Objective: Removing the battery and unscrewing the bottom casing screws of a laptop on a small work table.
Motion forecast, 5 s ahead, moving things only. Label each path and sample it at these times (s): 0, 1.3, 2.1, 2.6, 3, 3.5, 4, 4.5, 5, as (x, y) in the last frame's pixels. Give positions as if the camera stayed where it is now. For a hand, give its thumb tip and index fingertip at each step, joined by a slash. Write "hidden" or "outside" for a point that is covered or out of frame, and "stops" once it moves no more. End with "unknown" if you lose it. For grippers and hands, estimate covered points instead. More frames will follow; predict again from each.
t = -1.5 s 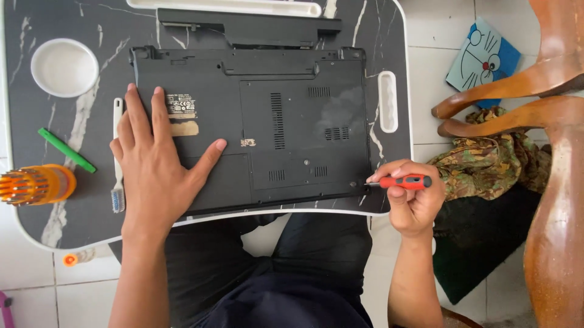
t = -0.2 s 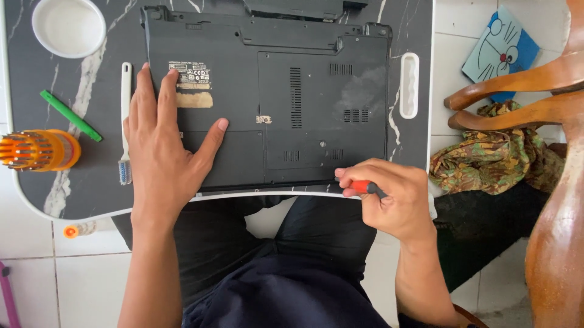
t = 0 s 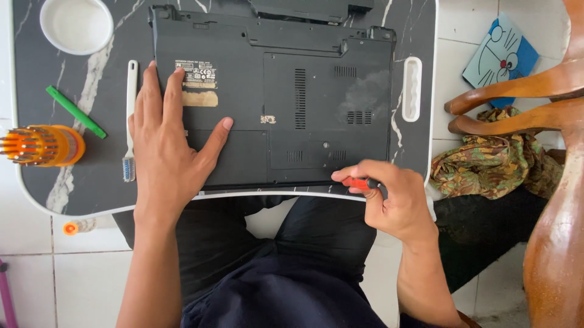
red-handled screwdriver: (357, 183) (346, 182) (347, 178) (357, 181) (355, 179) (358, 184) (358, 182) (431, 148) (441, 141)
right hand: (366, 186)/(353, 174) (353, 192)/(349, 190) (346, 192)/(348, 182) (351, 185)/(351, 170) (355, 185)/(354, 181) (345, 189)/(348, 178) (346, 187)/(352, 167) (413, 152)/(452, 135) (425, 137)/(465, 130)

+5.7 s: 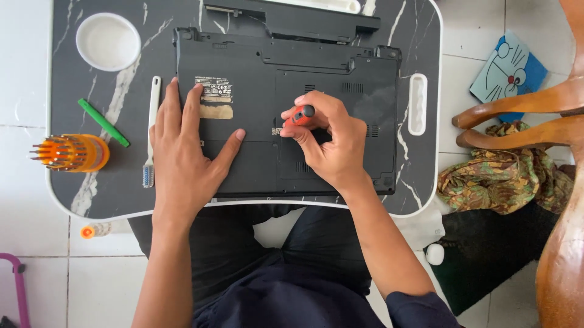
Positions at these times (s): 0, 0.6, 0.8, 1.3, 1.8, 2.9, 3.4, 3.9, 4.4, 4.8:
red-handled screwdriver: (301, 116) (291, 125) (292, 122) (286, 122) (286, 129) (288, 125) (286, 134) (280, 141) (276, 147) (280, 151)
left hand: (239, 135)/(198, 87) (239, 135)/(199, 86) (238, 135)/(197, 87) (239, 136)/(197, 87) (240, 137)/(199, 88) (238, 138)/(198, 89) (171, 127)/(194, 99) (188, 127)/(195, 100) (184, 127)/(195, 103) (190, 127)/(196, 102)
right hand: (282, 125)/(302, 100) (278, 136)/(283, 111) (282, 123)/(276, 105) (282, 129)/(270, 112) (275, 130)/(271, 119) (282, 132)/(273, 100) (277, 139)/(270, 117) (275, 140)/(273, 138) (272, 153)/(259, 142) (265, 166)/(260, 154)

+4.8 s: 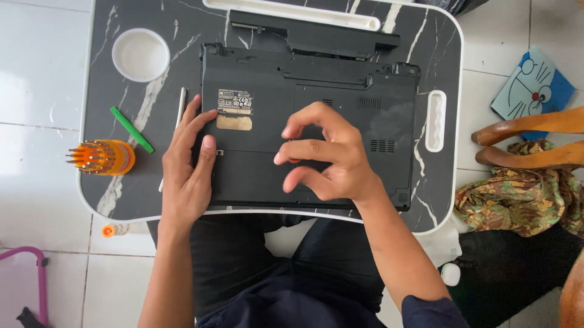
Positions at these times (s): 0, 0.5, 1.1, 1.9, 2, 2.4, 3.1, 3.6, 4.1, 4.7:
red-handled screwdriver: (294, 159) (293, 154) (292, 159) (292, 159) (294, 158) (294, 155) (292, 150) (249, 150) (218, 139) (207, 146)
left hand: (211, 135)/(217, 112) (219, 137)/(217, 111) (221, 138)/(218, 112) (222, 139)/(217, 113) (221, 139)/(218, 113) (195, 137)/(217, 114) (156, 188)/(207, 135) (151, 194)/(195, 137) (149, 195)/(194, 141) (163, 187)/(193, 141)
right hand: (280, 173)/(275, 161) (285, 156)/(280, 152) (284, 168)/(275, 158) (286, 156)/(278, 156) (296, 146)/(278, 154) (286, 161)/(275, 152) (284, 154)/(277, 136) (239, 154)/(240, 130) (202, 144)/(203, 120) (192, 158)/(175, 143)

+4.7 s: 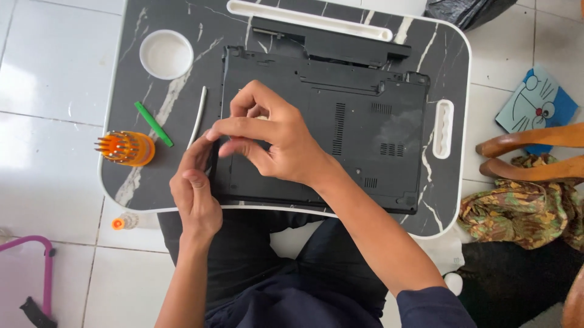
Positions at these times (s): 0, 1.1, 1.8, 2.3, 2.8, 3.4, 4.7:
left hand: (188, 175)/(214, 137) (224, 166)/(223, 142) (230, 166)/(232, 147) (212, 173)/(210, 146) (224, 156)/(232, 146) (215, 153)/(224, 135) (191, 169)/(209, 158)
right hand: (220, 148)/(207, 133) (222, 141)/(208, 142) (227, 139)/(207, 140) (223, 142)/(208, 142) (224, 138)/(206, 144) (216, 143)/(197, 113) (203, 178)/(181, 197)

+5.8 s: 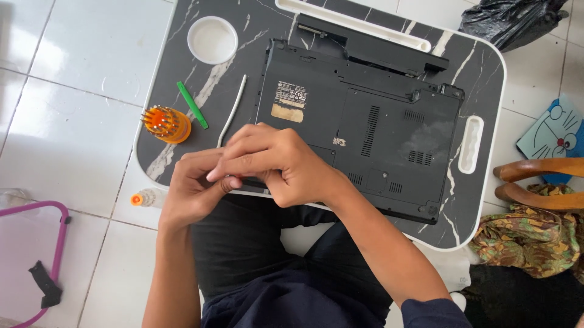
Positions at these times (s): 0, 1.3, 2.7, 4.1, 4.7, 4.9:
red-handled screwdriver: (237, 178) (233, 184) (233, 161) (480, 118) (475, 119) (476, 122)
white toothbrush: (229, 120) (229, 120) (229, 120) (226, 130) (224, 133) (225, 129)
left hand: (244, 184)/(243, 175) (240, 186)/(239, 177) (221, 145)/(231, 131) (282, 114)/(264, 92) (290, 109)/(263, 95) (289, 109)/(263, 96)
right hand: (253, 176)/(218, 176) (241, 184)/(218, 181) (233, 167)/(221, 145) (480, 120)/(518, 98) (471, 122)/(514, 100) (473, 124)/(511, 103)

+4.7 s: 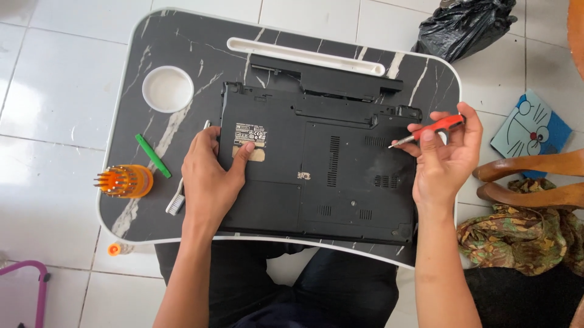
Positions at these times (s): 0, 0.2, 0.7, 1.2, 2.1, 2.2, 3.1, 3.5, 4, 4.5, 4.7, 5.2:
red-handled screwdriver: (431, 128) (433, 131) (435, 132) (460, 139) (418, 97) (412, 96) stops
white toothbrush: (182, 182) (182, 177) (200, 175) stops
left hand: (249, 145)/(221, 134) (248, 144)/(221, 135) (259, 140)/(222, 135) (250, 141)/(222, 122) (238, 138)/(220, 122) (238, 139)/(220, 122) (236, 140)/(219, 123) (235, 140)/(220, 122) (235, 139)/(219, 122) (237, 137)/(221, 121) (245, 140)/(232, 115) (336, 151)/(344, 120)
right hand: (427, 132)/(464, 106) (429, 133)/(463, 108) (435, 136)/(465, 112) (468, 140)/(492, 128) (396, 101)/(427, 80) (393, 100)/(421, 78) (403, 101)/(400, 85) (397, 106)/(402, 86) (406, 93)/(405, 77) (402, 101)/(436, 56) (379, 110)/(415, 66) (384, 112)/(405, 82)

